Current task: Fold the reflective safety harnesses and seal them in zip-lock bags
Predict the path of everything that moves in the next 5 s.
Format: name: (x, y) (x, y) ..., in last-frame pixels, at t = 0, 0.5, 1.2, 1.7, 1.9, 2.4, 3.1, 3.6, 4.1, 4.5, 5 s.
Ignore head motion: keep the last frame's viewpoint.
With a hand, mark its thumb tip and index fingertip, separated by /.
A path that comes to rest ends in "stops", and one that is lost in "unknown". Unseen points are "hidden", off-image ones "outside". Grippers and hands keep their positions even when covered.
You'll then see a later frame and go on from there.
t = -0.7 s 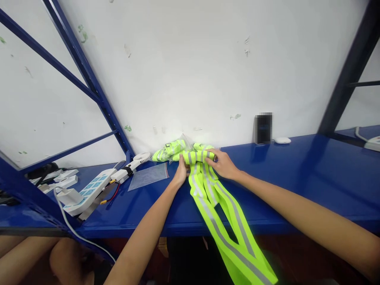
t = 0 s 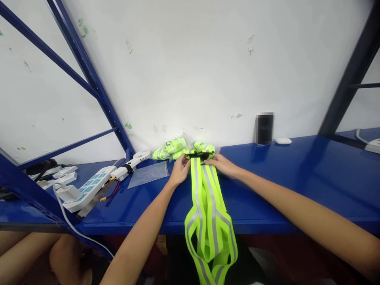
left hand: (195, 160)/(195, 155) (190, 158)/(193, 153) (194, 161)/(187, 155) (194, 159)/(192, 154) (193, 159)/(193, 155) (201, 167)/(200, 160) (203, 167)/(201, 162) (199, 164)/(196, 159) (195, 155)/(201, 156) (204, 162)/(204, 159) (205, 167)/(202, 161)
right hand: (204, 159)/(204, 162) (208, 150)/(206, 157) (205, 157)/(203, 148) (205, 165)/(202, 149) (203, 166)/(204, 146) (205, 164)/(202, 160) (209, 163)/(206, 162) (201, 165)/(200, 158) (202, 162)/(201, 154) (209, 154)/(211, 151) (210, 158)/(201, 155)

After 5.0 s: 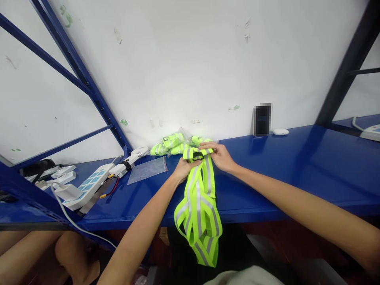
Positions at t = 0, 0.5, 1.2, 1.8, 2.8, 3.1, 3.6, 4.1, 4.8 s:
neon yellow reflective safety harness: (199, 198) (198, 199) (198, 196) (200, 194) (201, 196) (202, 196) (203, 196) (201, 188) (203, 187)
left hand: (202, 161)/(200, 154) (199, 156)/(197, 152) (203, 162)/(201, 157) (204, 159)/(205, 161) (204, 164)/(201, 155) (202, 165)/(200, 156) (203, 167)/(201, 158) (201, 159)/(204, 157) (205, 162)/(205, 158)
right hand: (207, 152)/(198, 148) (200, 151)/(196, 149) (201, 159)/(200, 142) (207, 150)/(210, 142) (202, 161)/(199, 156) (201, 163)/(198, 157) (200, 164)/(198, 156) (202, 151)/(204, 145) (205, 154)/(198, 145)

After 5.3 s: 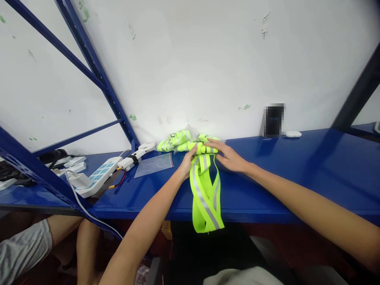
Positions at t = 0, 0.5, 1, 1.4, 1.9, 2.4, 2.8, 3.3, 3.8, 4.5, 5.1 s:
neon yellow reflective safety harness: (205, 182) (206, 179) (206, 180) (206, 178) (205, 167) (205, 166) (204, 168) (206, 155) (202, 156) (204, 154) (212, 150)
left hand: (197, 145)/(204, 145) (199, 147)/(205, 146) (203, 153)/(207, 150) (207, 158)/(203, 146) (205, 153)/(204, 153) (202, 150)/(207, 148) (202, 149)/(207, 149) (203, 152)/(192, 140) (203, 150)/(201, 145) (204, 154)/(199, 141) (207, 154)/(205, 148)
right hand: (216, 156)/(205, 143) (210, 153)/(208, 142) (209, 157)/(207, 142) (210, 152)/(209, 146) (215, 143)/(216, 140) (214, 149)/(211, 142) (213, 153)/(209, 150) (212, 152)/(210, 141) (214, 163)/(202, 156) (204, 166)/(199, 150) (216, 143)/(212, 140)

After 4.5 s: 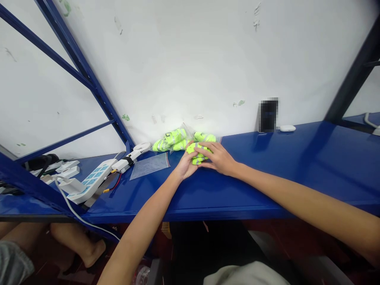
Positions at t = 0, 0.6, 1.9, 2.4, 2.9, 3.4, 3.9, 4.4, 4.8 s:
neon yellow reflective safety harness: (199, 153) (208, 148) (196, 152) (210, 153) (205, 155) (208, 156) (209, 153) (206, 158) (204, 157)
clear zip-lock bag: (150, 165) (150, 165) (150, 165) (148, 165) (177, 168) (179, 162) (182, 160) stops
left hand: (199, 152)/(194, 140) (202, 152)/(201, 146) (194, 147)/(194, 143) (168, 159)/(165, 164) (195, 163)/(193, 171) (195, 154)/(194, 163) (206, 169)/(202, 157) (212, 172)/(206, 147) (212, 170)/(205, 145)
right hand: (200, 165)/(194, 149) (211, 141)/(208, 138) (199, 142)/(195, 147) (209, 140)/(211, 148) (204, 141)/(205, 148) (207, 143)/(215, 150) (211, 141)/(210, 148) (207, 145)/(205, 146) (207, 143)/(204, 143)

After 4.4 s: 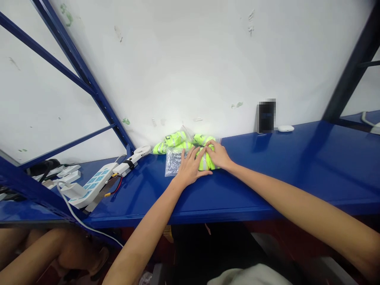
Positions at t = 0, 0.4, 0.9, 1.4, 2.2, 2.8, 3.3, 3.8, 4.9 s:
neon yellow reflective safety harness: (205, 160) (204, 159) (199, 159) (196, 161) (190, 159) (199, 165) (199, 171) (198, 173) (201, 178)
clear zip-lock bag: (183, 163) (182, 163) (183, 162) (185, 163) (190, 158) (199, 162) (198, 169) (196, 170) (200, 178)
left hand: (212, 174)/(205, 149) (212, 171)/(205, 147) (205, 166)/(199, 145) (207, 167)/(202, 148) (195, 147)/(195, 140) (188, 134)/(182, 127) (191, 151)/(192, 149) (190, 149)/(191, 156) (201, 154)/(202, 157)
right hand: (207, 147)/(205, 148) (206, 145)/(204, 145) (201, 148)/(199, 149) (198, 160)/(199, 150) (204, 147)/(202, 143) (197, 149)/(194, 151) (199, 155)/(199, 156) (201, 149)/(205, 154) (203, 157)/(204, 160)

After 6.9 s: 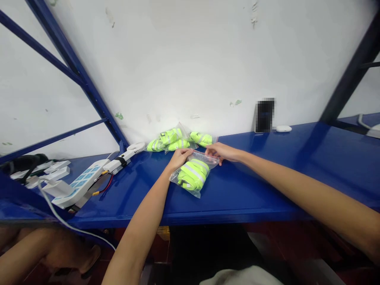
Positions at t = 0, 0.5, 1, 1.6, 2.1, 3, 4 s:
neon yellow reflective safety harness: (193, 175) (193, 178) (186, 151) (183, 156) stops
clear zip-lock bag: (194, 173) (196, 177) (190, 153) (187, 157) stops
left hand: (195, 151)/(197, 153) (176, 142)/(180, 146) (193, 147)/(192, 154) (201, 156)/(200, 161) stops
right hand: (204, 148)/(207, 158) (198, 159)/(201, 168) (205, 150)/(200, 148) (202, 156)/(202, 158) (202, 152)/(200, 156) (201, 153)/(200, 156) (202, 156)/(201, 158)

